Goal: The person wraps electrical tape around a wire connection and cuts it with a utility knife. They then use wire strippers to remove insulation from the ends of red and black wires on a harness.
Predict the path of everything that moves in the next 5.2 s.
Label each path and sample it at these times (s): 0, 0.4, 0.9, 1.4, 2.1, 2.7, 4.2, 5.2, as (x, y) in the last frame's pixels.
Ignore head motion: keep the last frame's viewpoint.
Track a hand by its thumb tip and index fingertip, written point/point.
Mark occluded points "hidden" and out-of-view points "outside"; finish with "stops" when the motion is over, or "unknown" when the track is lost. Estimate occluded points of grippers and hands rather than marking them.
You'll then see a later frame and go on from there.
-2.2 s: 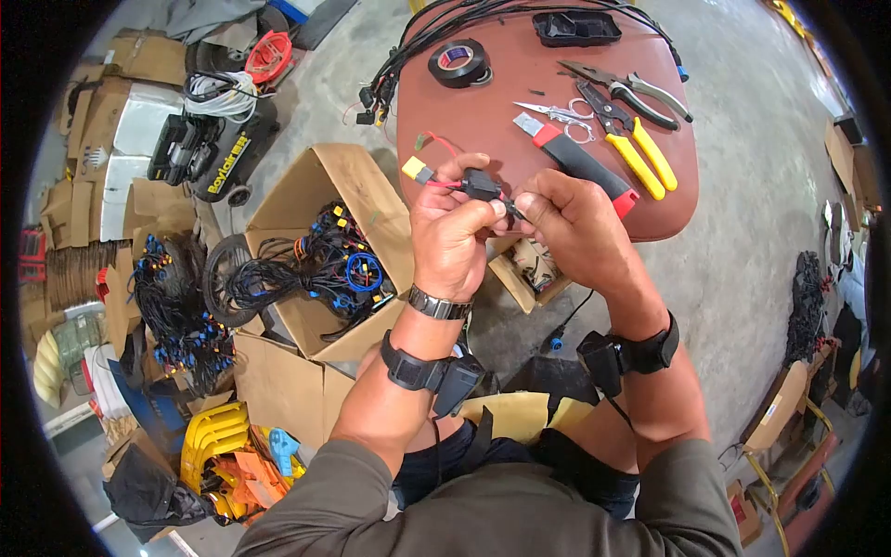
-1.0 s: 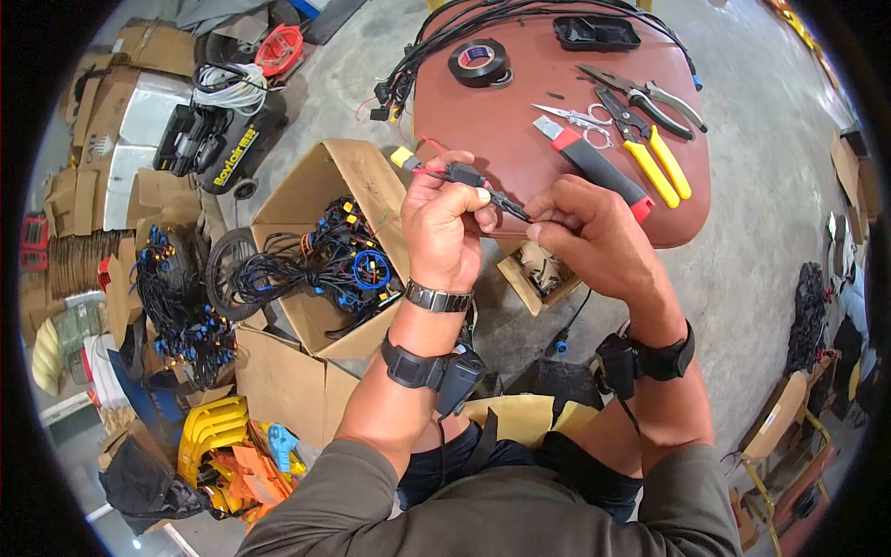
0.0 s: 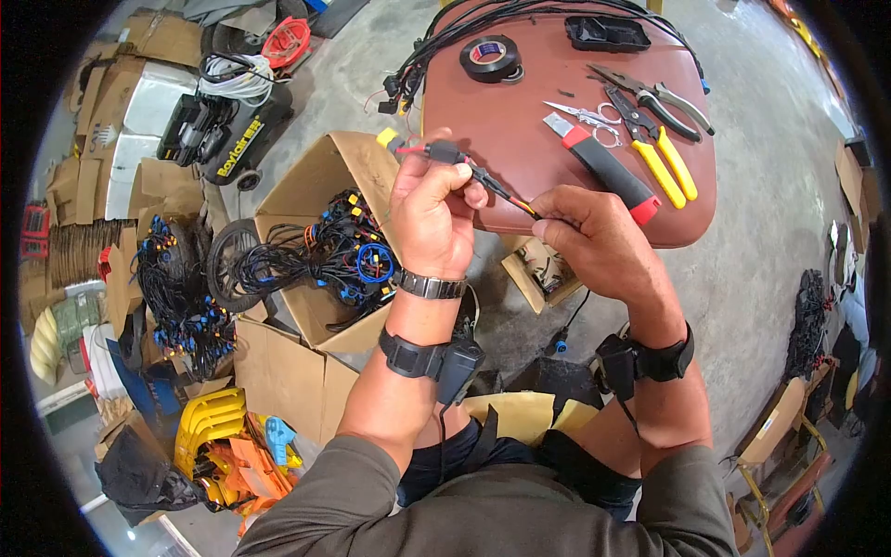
black wire harness with fuse holder and yellow connector: (445, 153) (468, 115) (471, 123) (517, 139) (536, 150) (566, 142) (568, 165) (577, 220)
left hand: (459, 169)/(447, 133) (491, 171)/(470, 127) (494, 185)/(473, 126) (524, 203)/(505, 138) (531, 214)/(528, 148) (543, 205)/(542, 195) (527, 233)/(534, 211) (549, 277)/(554, 260)
right hand: (546, 232)/(539, 219) (538, 220)/(543, 217) (530, 227)/(542, 223) (541, 219)/(540, 194) (556, 205)/(552, 194) (569, 193)/(568, 182) (541, 212)/(561, 218) (562, 260)/(578, 282)

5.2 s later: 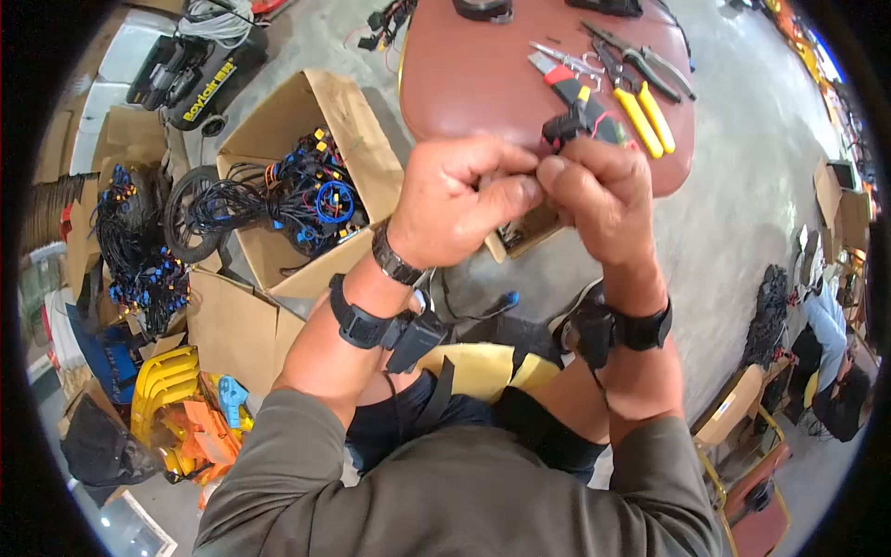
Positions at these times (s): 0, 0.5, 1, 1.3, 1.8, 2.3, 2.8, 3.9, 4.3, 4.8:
black wire harness with fuse holder and yellow connector: (562, 131) (585, 148) (553, 126) (477, 72) (488, 55) (487, 41) (459, 39) (463, 60) (466, 67) (467, 67)
yellow-handled wire strippers: (632, 95) (632, 95) (632, 95) (632, 91) (631, 95) (698, 91) (526, 149) (516, 174) (511, 172) (520, 159)
left hand: (530, 185)/(535, 170) (537, 219)/(544, 210) (512, 175)/(520, 185) (466, 128)/(478, 144) (484, 104)/(493, 114) (489, 86)/(498, 98) (443, 93)/(459, 93) (444, 134)/(464, 139) (466, 150)/(470, 139) (478, 143)/(469, 136)
right hand: (545, 167)/(558, 196) (575, 202)/(582, 241) (543, 176)/(546, 194) (650, 111)/(659, 89) (646, 118)/(654, 98) (717, 101)/(697, 72) (535, 164)/(513, 136) (524, 206)/(498, 179) (496, 204)/(485, 207) (505, 183)/(516, 179)

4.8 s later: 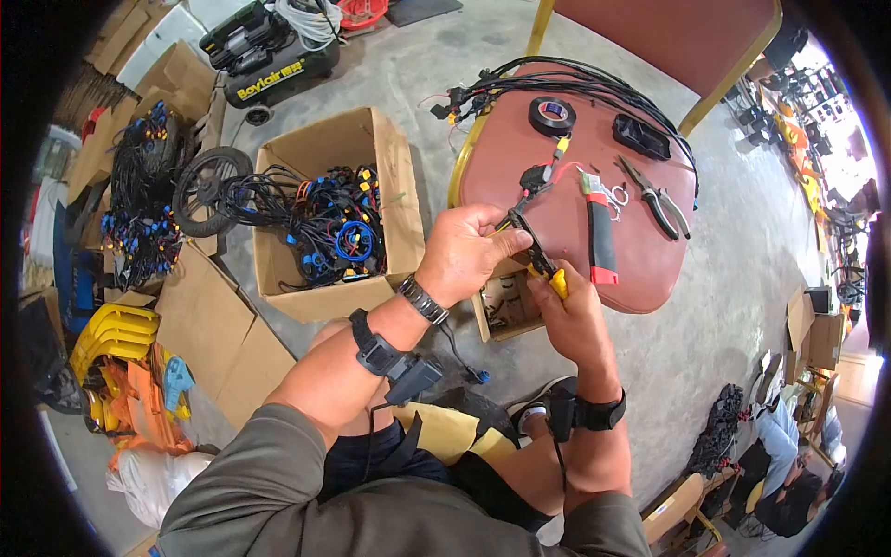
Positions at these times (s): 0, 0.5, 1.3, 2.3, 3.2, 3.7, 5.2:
black wire harness with fuse holder and yellow connector: (535, 180) (548, 212) (413, 283) (501, 335) (454, 414) (484, 332) (521, 411)
yellow-handled wire strippers: (542, 260) (545, 285) (592, 421) (480, 407) (555, 452) (540, 415) (512, 448)
left hand: (524, 241)/(517, 233) (521, 264)/(517, 253) (383, 310)/(382, 314) (452, 378)/(460, 386) (403, 420)/(409, 417) (441, 372)/(457, 372) (467, 427)/(471, 418)
right hand: (534, 279)/(540, 276) (536, 305)/(540, 286) (568, 438)/(568, 428) (476, 427)/(456, 429) (542, 466)/(554, 453) (530, 432)/(525, 434) (507, 467)/(511, 467)

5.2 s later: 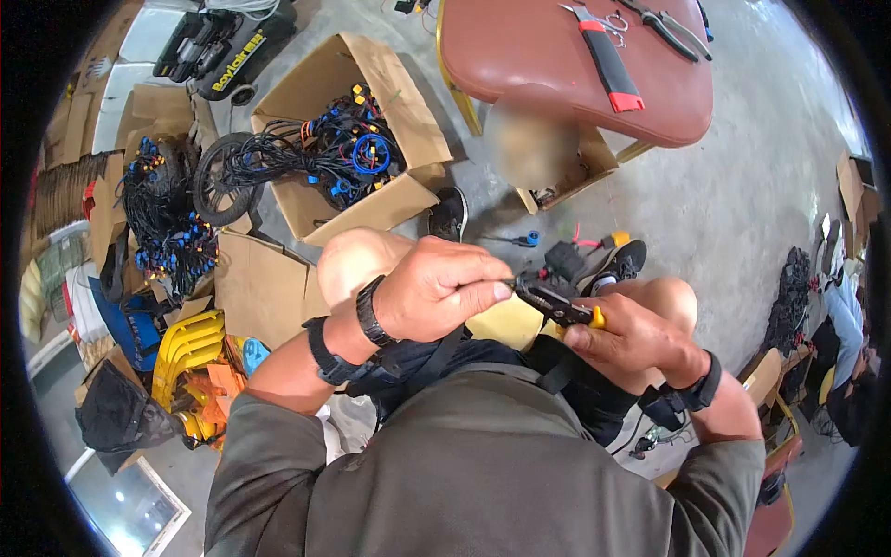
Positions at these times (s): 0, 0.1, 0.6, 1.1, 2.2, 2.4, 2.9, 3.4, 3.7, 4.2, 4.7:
black wire harness with fuse holder and yellow connector: (564, 260) (569, 284) (471, 174) (512, 86) (567, 32) (578, 49) (582, 43) (582, 38) (573, 32) (579, 34) (585, 42)
yellow-handled wire strippers: (568, 312) (576, 324) (650, 313) (641, 133) (658, 54) stops
left hand: (505, 290)/(509, 280) (505, 310)/(507, 302) (408, 213)/(413, 208) (476, 126)/(495, 134) (553, 82)/(560, 83) (560, 90)/(565, 98) (567, 81)/(582, 101) (562, 78)/(586, 99) (562, 77)/(588, 90) (569, 78)/(570, 72) (572, 93)/(588, 97)
right hand: (565, 335)/(573, 337) (575, 351)/(584, 342) (642, 335)/(652, 345) (633, 152)/(626, 156) (576, 86)/(577, 72) (580, 94)/(587, 88) (591, 81)/(587, 86) (597, 71)/(588, 81) (598, 69)/(588, 76) (590, 69)/(595, 62) (603, 68)/(606, 72)

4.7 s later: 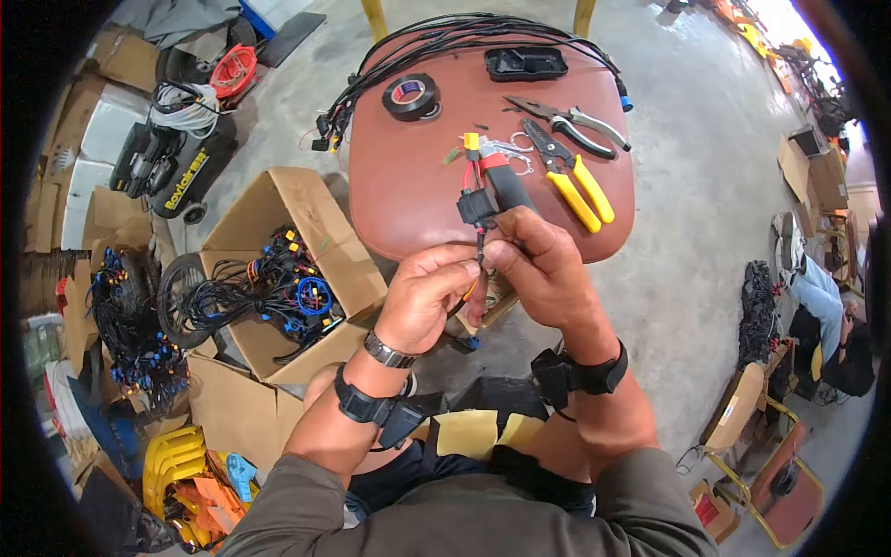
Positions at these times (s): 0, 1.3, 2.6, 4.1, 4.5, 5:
black wire harness with fuse holder and yellow connector: (477, 207) (391, 152) (335, 187) (381, 203) (365, 192) (362, 193)
yellow-handled wire strippers: (567, 171) (496, 213) (433, 234) (441, 286) (436, 262) (433, 239)
left hand: (471, 266)/(489, 263) (395, 214)/(414, 220) (358, 240)/(374, 253) (366, 269)/(385, 263) (356, 244)/(369, 250) (357, 241)/(372, 242)
right hand: (494, 245)/(499, 246) (497, 254)/(486, 210) (458, 257)/(428, 225) (455, 308)/(439, 299) (437, 305)/(434, 237) (453, 274)/(442, 217)

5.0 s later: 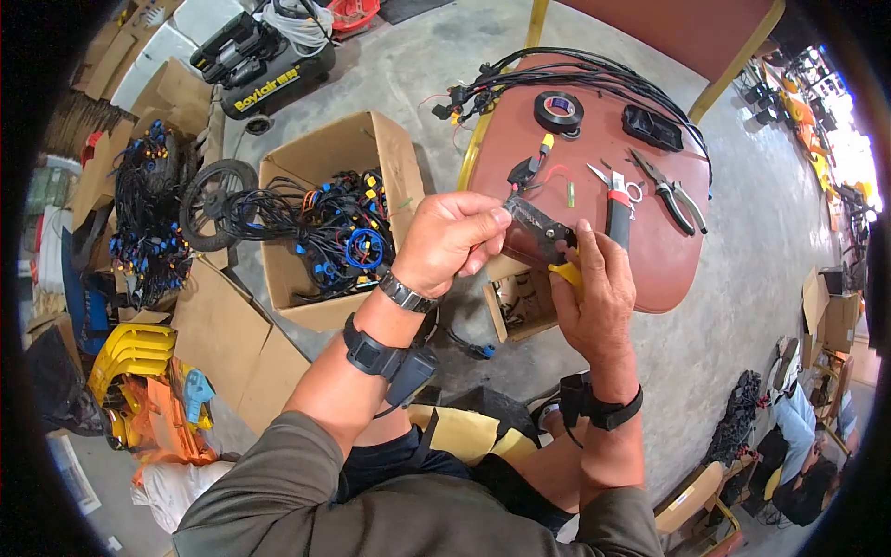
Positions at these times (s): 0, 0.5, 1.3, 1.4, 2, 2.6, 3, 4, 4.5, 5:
black wire harness with fuse holder and yellow connector: (525, 173) (529, 179) (526, 174) (521, 170) (525, 182) (517, 182) (513, 183) (533, 190) (545, 195) hidden
yellow-handled wire strippers: (555, 240) (563, 267) (551, 264) (555, 262) (550, 261) (545, 246) (546, 244) (555, 269) (543, 284) (534, 292)
left hand: (504, 211)/(510, 219) (512, 222)/(518, 217) (511, 213)/(514, 213) (506, 212)/(510, 209) (505, 223)/(509, 219) (500, 227)/(506, 219) (501, 234)/(512, 234) (512, 232)/(521, 224) (504, 243)/(528, 229) (504, 237)/(516, 246)
right hand: (560, 277)/(582, 225) (557, 295)/(566, 250) (556, 292)/(552, 256) (559, 290)/(558, 254) (558, 291)/(560, 245) (570, 273)/(566, 230) (572, 267)/(565, 226) (548, 295)/(547, 272) (545, 313)/(521, 293) (537, 313)/(507, 304)

